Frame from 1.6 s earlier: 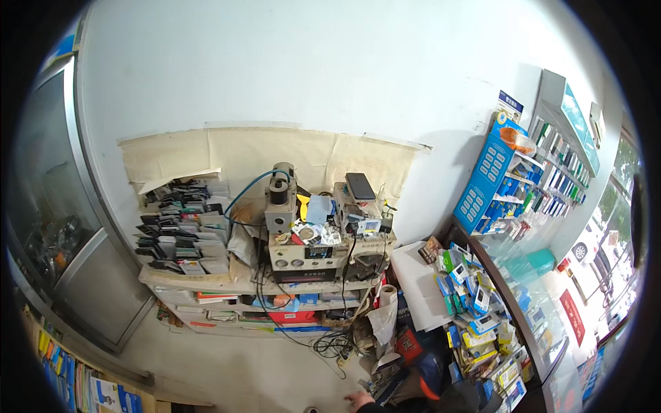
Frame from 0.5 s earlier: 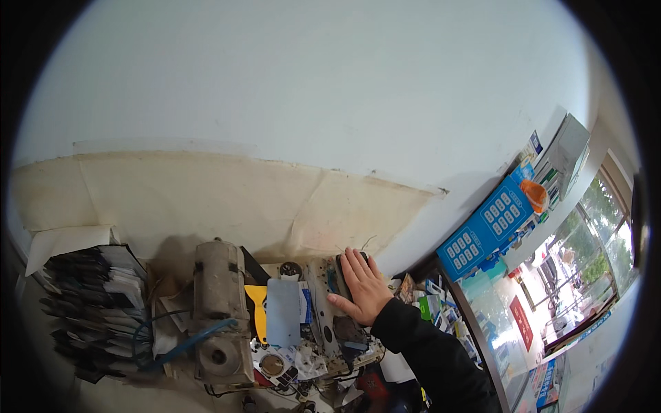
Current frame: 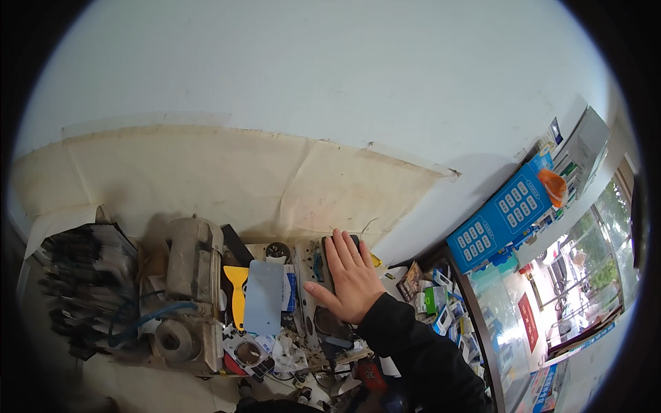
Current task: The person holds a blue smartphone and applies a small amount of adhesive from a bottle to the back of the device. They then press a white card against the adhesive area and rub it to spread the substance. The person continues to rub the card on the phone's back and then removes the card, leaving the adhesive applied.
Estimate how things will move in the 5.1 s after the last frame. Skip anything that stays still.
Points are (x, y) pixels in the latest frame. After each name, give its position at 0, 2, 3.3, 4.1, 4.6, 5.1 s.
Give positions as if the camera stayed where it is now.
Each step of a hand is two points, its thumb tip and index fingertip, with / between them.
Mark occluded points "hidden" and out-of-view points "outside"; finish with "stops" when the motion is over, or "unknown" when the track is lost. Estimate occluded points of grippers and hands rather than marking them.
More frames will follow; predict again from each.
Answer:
blue smartphone: (335, 257) (319, 399) (283, 400) (308, 412) outside outside
thin metal razor blade: hidden hidden (358, 324) (372, 383) (378, 405) outside
left hand: outside (288, 402)/(311, 399) (281, 397)/(306, 391) (323, 412)/(327, 399) outside/(339, 405) outside
right hand: (310, 284)/(335, 238) outside (371, 346)/(367, 334) (378, 388)/(378, 372) (380, 408)/(382, 398) outside

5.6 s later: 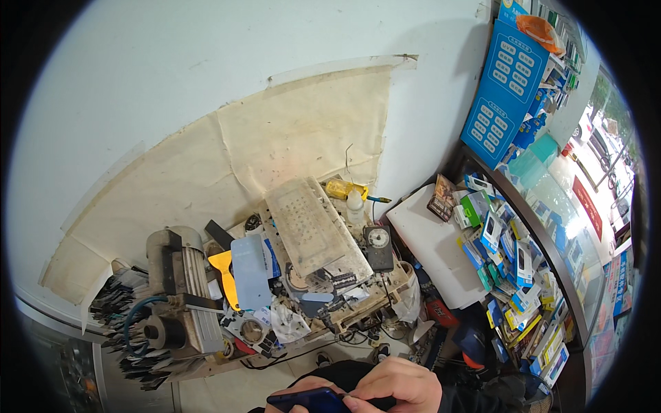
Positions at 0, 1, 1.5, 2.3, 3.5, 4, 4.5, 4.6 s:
blue smartphone: (308, 402) (314, 405) (319, 407) (322, 408) (324, 403) (326, 387) (308, 383) (302, 382)
thin metal razor blade: (344, 395) (342, 391) (352, 398) (348, 396) (351, 390) (351, 379) (329, 380) (326, 376)
left hand: (304, 402)/(319, 378) (318, 412)/(322, 382) (321, 412)/(336, 392) (316, 408)/(337, 386) (325, 394)/(333, 369) (327, 381)/(335, 364) (326, 397)/(313, 356) (315, 393)/(302, 354)
right hand: (351, 401)/(361, 399) (355, 396)/(362, 395) (358, 401)/(365, 400) (355, 401)/(362, 400) (355, 395)/(361, 395) (352, 386)/(357, 386) (337, 391)/(339, 392) (342, 378)/(341, 377)

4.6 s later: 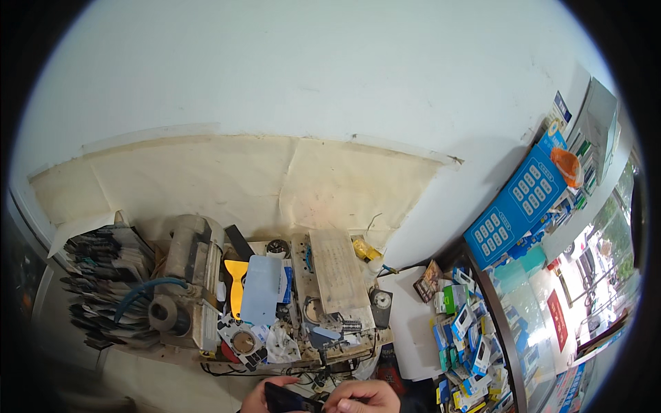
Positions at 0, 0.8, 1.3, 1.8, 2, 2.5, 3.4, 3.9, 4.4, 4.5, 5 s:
blue smartphone: (291, 400) (244, 391) (261, 396) (286, 403) (287, 404) (284, 402) (283, 402) (285, 403) (287, 398) (279, 393) (261, 392)
small white needle-tip bottle: (372, 273) (382, 268) (399, 347) outside outside outside outside (348, 412) (361, 394) (397, 350) (379, 268)
thin metal razor blade: (321, 399) (265, 394) (288, 401) (318, 407) (319, 406) (314, 403) (313, 403) (315, 404) (312, 405) (306, 403) (287, 399)
left hand: (305, 411)/(293, 376) (262, 393)/(252, 367) (281, 402)/(266, 374) (309, 411)/(290, 381) (311, 412)/(292, 383) (308, 410)/(289, 382) (306, 411)/(289, 382) (308, 412)/(291, 382) (303, 405)/(292, 380) (297, 399)/(291, 376) (281, 395)/(269, 373)
right hand: (336, 402)/(333, 402) (376, 280)/(387, 255) (401, 356)/(406, 329) outside/(367, 406) outside/(368, 406) outside/(362, 407) outside outside/(364, 411) (375, 408)/(382, 377) (396, 364)/(407, 337) (369, 276)/(382, 260)

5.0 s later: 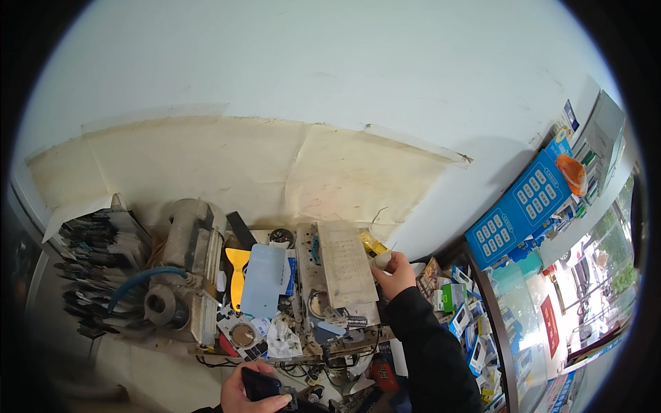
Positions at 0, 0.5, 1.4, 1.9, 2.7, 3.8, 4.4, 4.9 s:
blue smartphone: (262, 389) (268, 385) (269, 388) (274, 388) (295, 401) (297, 406) stops
thin metal razor blade: (289, 396) (295, 392) (299, 396) (303, 396) outside outside outside outside
narrow blue-grey pry blade: (330, 328) (330, 328) (337, 333) (340, 337) (326, 402) hidden hidden hidden
left hand: (283, 393)/(271, 370) (287, 389)/(274, 368) (287, 394)/(280, 373) (297, 399)/(282, 370) outside/(302, 379) outside/(308, 390) outside/(311, 396) outside/(311, 397)
right hand: (373, 270)/(387, 255) (341, 341)/(338, 328) (340, 340)/(328, 324) (353, 347)/(346, 332) (332, 407)/(338, 406) (327, 412)/(329, 410) outside outside

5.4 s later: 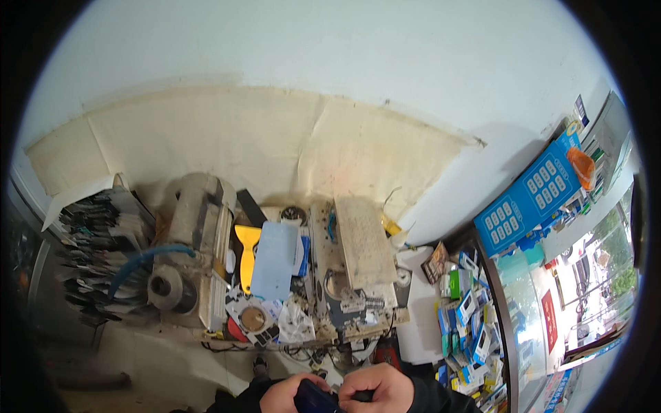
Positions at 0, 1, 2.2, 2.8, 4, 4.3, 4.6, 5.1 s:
white and blue card: hidden hidden hidden hidden hidden (359, 409) (392, 392) (386, 397)
narrow blue-grey pry blade: hidden (336, 376) hidden hidden (368, 303) stops
left hand: outside/(330, 385) outside/(324, 385) (245, 384)/(261, 370) (258, 380)/(258, 361) (322, 408)/(314, 377) (324, 404)/(314, 373) (335, 411)/(324, 375) outside/(327, 377)
right hand: (345, 406)/(348, 407) (347, 380)/(346, 377) (284, 250)/(275, 232) (306, 290)/(309, 288) outside outside (370, 404)/(373, 399) (365, 411)/(361, 405)

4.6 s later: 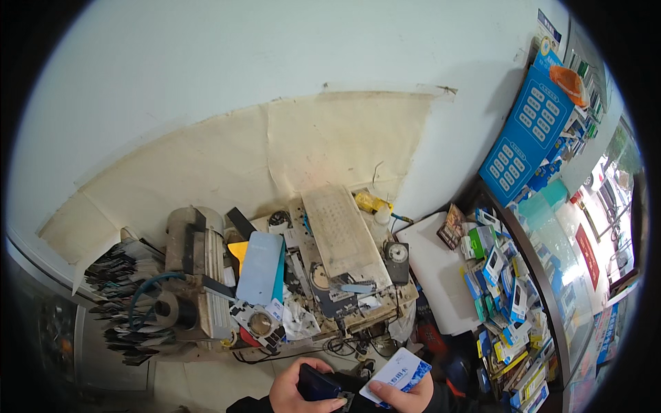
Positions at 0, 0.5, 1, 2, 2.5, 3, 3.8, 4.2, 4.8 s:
blue smartphone: (318, 385) (323, 389) (327, 390) (329, 391) (333, 390) (332, 389) (298, 378) (277, 378) (319, 380)
white and blue card: (397, 377) (385, 383) (386, 390) (383, 375) (389, 377) (387, 373) (319, 337) (306, 346) (373, 360)
thin metal razor blade: (346, 400) hidden hidden hidden hidden hidden (335, 381) (336, 289) (337, 287)
left hand: (340, 401)/(327, 367) (346, 407)/(330, 368) (350, 408)/(333, 371) (351, 411)/(338, 371) (354, 412)/(343, 374) (355, 410)/(343, 372) (307, 378)/(293, 353) (292, 382)/(283, 356) (339, 404)/(319, 352)
right hand: (374, 391)/(377, 386) (366, 399)/(355, 393) (365, 400)/(363, 396) (359, 395)/(357, 386) (364, 401)/(363, 390) (361, 396)/(362, 387) (341, 390)/(344, 390) (348, 301)/(361, 304) (347, 381)/(348, 373)

